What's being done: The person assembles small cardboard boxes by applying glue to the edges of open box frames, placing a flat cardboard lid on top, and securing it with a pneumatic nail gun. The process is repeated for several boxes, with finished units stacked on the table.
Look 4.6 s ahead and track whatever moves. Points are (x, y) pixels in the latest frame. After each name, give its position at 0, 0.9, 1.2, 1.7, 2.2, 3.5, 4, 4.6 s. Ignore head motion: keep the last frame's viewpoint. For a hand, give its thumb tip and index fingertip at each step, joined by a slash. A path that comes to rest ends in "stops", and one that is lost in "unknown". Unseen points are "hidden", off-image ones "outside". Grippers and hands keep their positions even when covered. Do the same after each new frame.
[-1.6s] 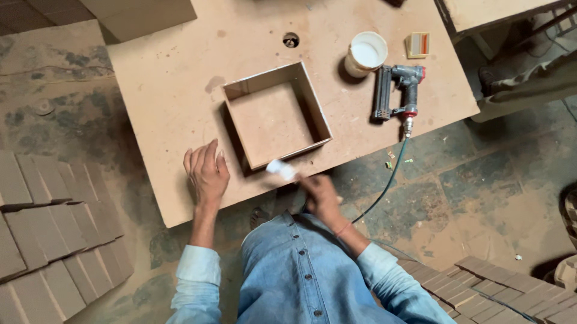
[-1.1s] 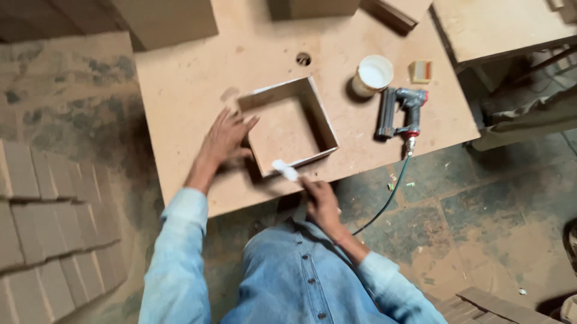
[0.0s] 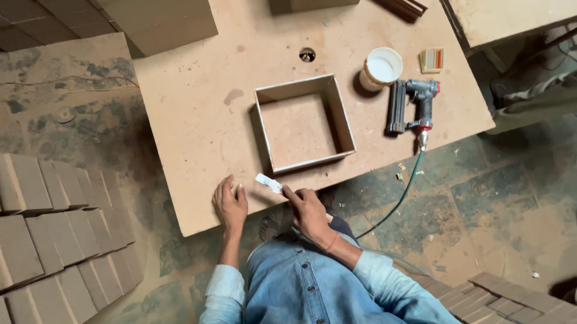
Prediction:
square open box frame: (304, 124) (306, 121) (309, 122) (311, 123) (311, 123) (315, 118) (314, 121) (308, 118)
flat square cardboard panel: hidden outside outside (420, 4) (314, 110) (337, 105) (334, 108) (316, 107)
wooden glue brush: (290, 193) (423, 60) stops
gray and red pneumatic nail gun: (414, 106) (414, 106) (414, 106) (414, 106) (414, 106) (414, 106) (417, 102) (414, 137)
left hand: (240, 186)/(230, 176) (320, 166)/(305, 150) (309, 163)/(297, 148) (318, 146)/(295, 119) (308, 163)/(278, 136) (302, 166)/(286, 151) (299, 168)/(286, 154) (297, 164)/(283, 150)
right hand: (303, 209)/(291, 186) (406, 12)/outside (418, 17)/(420, 5) (460, 46)/(463, 47) (355, 122)/(357, 109) (366, 141)/(365, 131) (420, 116)/(435, 107) (414, 149)/(411, 141)

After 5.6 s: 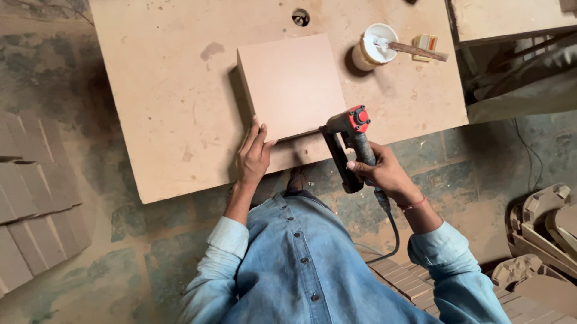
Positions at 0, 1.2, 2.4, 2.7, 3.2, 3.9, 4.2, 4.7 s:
square open box frame: (288, 92) (293, 90) (285, 92) (264, 133) (240, 138) (243, 131) (244, 128) (256, 124)
flat square cardboard panel: (292, 87) (300, 84) (283, 89) (262, 130) (238, 136) (241, 128) (242, 125) (254, 120)
gray and red pneumatic nail gun: (348, 147) (303, 150) (396, 117) (392, 112) (367, 115) (349, 125) (350, 123) (346, 136)
left hand: (273, 141)/(264, 125) (264, 149)/(275, 123) (335, 58)/(316, 34) (318, 119)/(317, 98) (303, 135)/(306, 113) (304, 128)/(309, 104) (304, 127)/(308, 99) (287, 164)/(248, 153)
right hand: (349, 165)/(348, 151) (309, 170)/(308, 153) (402, 118)/(393, 119) (391, 117)/(382, 115) (370, 129)/(362, 117) (358, 139)/(355, 129) (359, 137)/(355, 125) (354, 149)/(342, 133)

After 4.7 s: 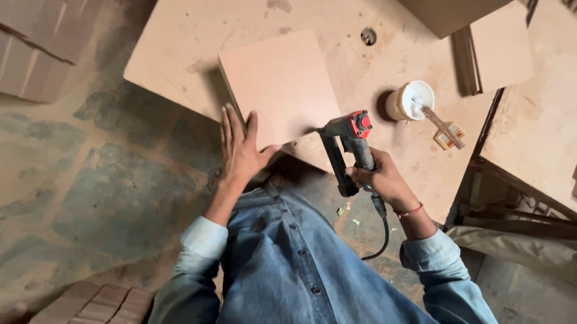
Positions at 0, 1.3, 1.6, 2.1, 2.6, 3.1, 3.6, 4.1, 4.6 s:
square open box frame: (279, 94) (285, 91) (286, 89) (278, 71) (302, 68) (318, 109) (295, 62) stops
flat square cardboard panel: (280, 90) (291, 86) (292, 86) (280, 66) (304, 64) (319, 107) (296, 58) stops
gray and red pneumatic nail gun: (349, 150) (319, 156) (319, 157) (358, 175) (381, 219) (401, 192) (377, 150) (366, 125) (363, 120)
left hand: (279, 147)/(254, 111) (273, 146)/(266, 124) (273, 146)/(268, 123) (229, 64)/(216, 42) (313, 55)/(322, 12) (349, 145)/(367, 111) (294, 115)/(286, 78) (327, 110)/(343, 87) (326, 110)/(343, 90)
right hand: (346, 173)/(345, 153) (318, 179)/(319, 162) (319, 179)/(319, 163) (350, 192)/(356, 187) (370, 224)/(374, 228) (390, 202)/(396, 189) (369, 166)/(372, 152) (358, 141)/(361, 131) (355, 140)/(360, 132)

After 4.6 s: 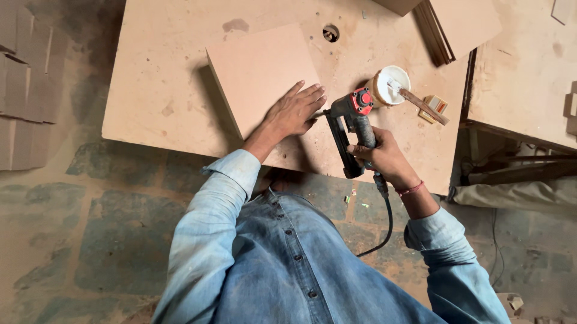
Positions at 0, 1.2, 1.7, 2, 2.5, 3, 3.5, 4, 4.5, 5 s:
square open box frame: (265, 85) (270, 88) (271, 86) (271, 87) (274, 85) (278, 82) (278, 99) stops
flat square cardboard panel: (267, 81) (273, 84) (273, 82) (274, 82) (279, 79) (281, 77) (279, 96) (273, 101) stops
gray and red pneumatic nail gun: (352, 129) (334, 139) (333, 138) (325, 142) (311, 145) (321, 144) (355, 173) (340, 179) (327, 180) (329, 181)
left hand: (313, 122)/(324, 99) (289, 130)/(269, 102) (290, 132)/(272, 105) (275, 136)/(268, 115) (268, 136)/(262, 116) (264, 132)/(258, 109) (256, 127)/(243, 78) (279, 150)/(288, 138) (283, 147)/(290, 136) (283, 145)/(292, 135)
right hand: (349, 150)/(352, 140) (332, 159)/(332, 143) (331, 160)/(333, 148) (323, 164)/(324, 152) (308, 169)/(309, 157) (317, 167)/(317, 153) (349, 185)/(354, 179) (335, 198)/(338, 179) (317, 197)/(322, 183) (315, 196)/(322, 184)

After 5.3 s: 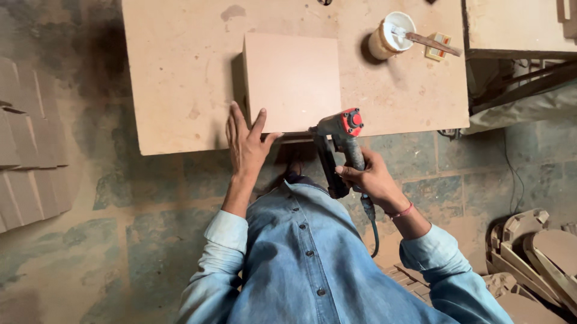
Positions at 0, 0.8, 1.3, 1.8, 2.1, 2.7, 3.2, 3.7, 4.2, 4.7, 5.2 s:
square open box frame: (291, 87) (293, 87) (294, 86) (295, 86) (298, 92) (302, 103) (330, 61) (296, 82) (294, 74) (286, 70) (298, 67)
flat square cardboard panel: (293, 84) (295, 84) (296, 82) (297, 82) (299, 88) (301, 101) (329, 67) (293, 87) (292, 79) (287, 74) (298, 73)
wooden glue brush: (428, 41) (428, 41) (428, 41) (428, 41) (428, 41) (428, 41) (428, 41) (435, 61) (442, 68) (421, 101) (375, 72)
gray and red pneumatic nail gun: (339, 150) (315, 146) (304, 145) (309, 146) (382, 125) (423, 115) (419, 108) stops
left hand: (279, 134)/(265, 111) (264, 133)/(262, 119) (262, 132)/(264, 118) (257, 131)/(261, 117) (259, 136)/(259, 123) (265, 95)/(255, 89) (261, 97)/(253, 79) (250, 106)/(240, 91) (250, 98)/(242, 83) (232, 65)/(233, 47) (241, 65)/(240, 46)
right hand: (337, 170)/(336, 152) (317, 166)/(319, 156) (308, 166)/(305, 150) (314, 165)/(314, 153) (381, 132)/(379, 127) (381, 106)/(384, 95) (373, 117)/(364, 83) (427, 69)/(431, 55) (431, 71)/(431, 72) (418, 100)/(415, 107) (376, 87)/(375, 69)

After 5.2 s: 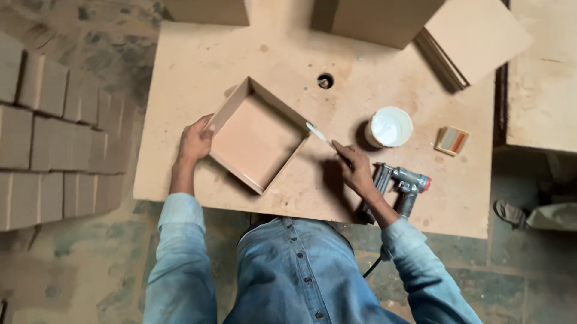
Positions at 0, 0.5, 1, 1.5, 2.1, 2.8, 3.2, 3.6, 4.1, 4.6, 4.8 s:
square open box frame: (258, 135) (257, 134) (256, 130) (253, 130) (257, 132) (258, 136) (268, 136) (268, 136) (274, 141) stops
flat square cardboard panel: (258, 140) (257, 138) (252, 134) (249, 135) (255, 137) (256, 140) (267, 140) (266, 139) (274, 144) stops
wooden glue brush: (335, 147) (327, 146) (303, 197) (263, 202) (279, 202) (306, 196) (286, 206) (274, 208) (252, 212) (403, 138) (403, 151)
left hand: (211, 129)/(213, 114) (213, 124)/(212, 114) (215, 131)/(210, 116) (198, 133)/(201, 116) (242, 176)/(242, 143) (204, 151)/(219, 130) (244, 177)/(247, 152) (232, 173)/(232, 157) (204, 161)/(202, 148) (205, 156)/(206, 144) (215, 154)/(210, 148)
right hand: (339, 160)/(337, 143) (334, 163)/(320, 146) (305, 209)/(298, 191) (274, 214)/(270, 194) (270, 215)/(272, 198) (288, 214)/(287, 192) (275, 218)/(281, 205) (268, 224)/(268, 202) (253, 227)/(252, 202) (397, 133)/(398, 132) (423, 92)/(435, 88)

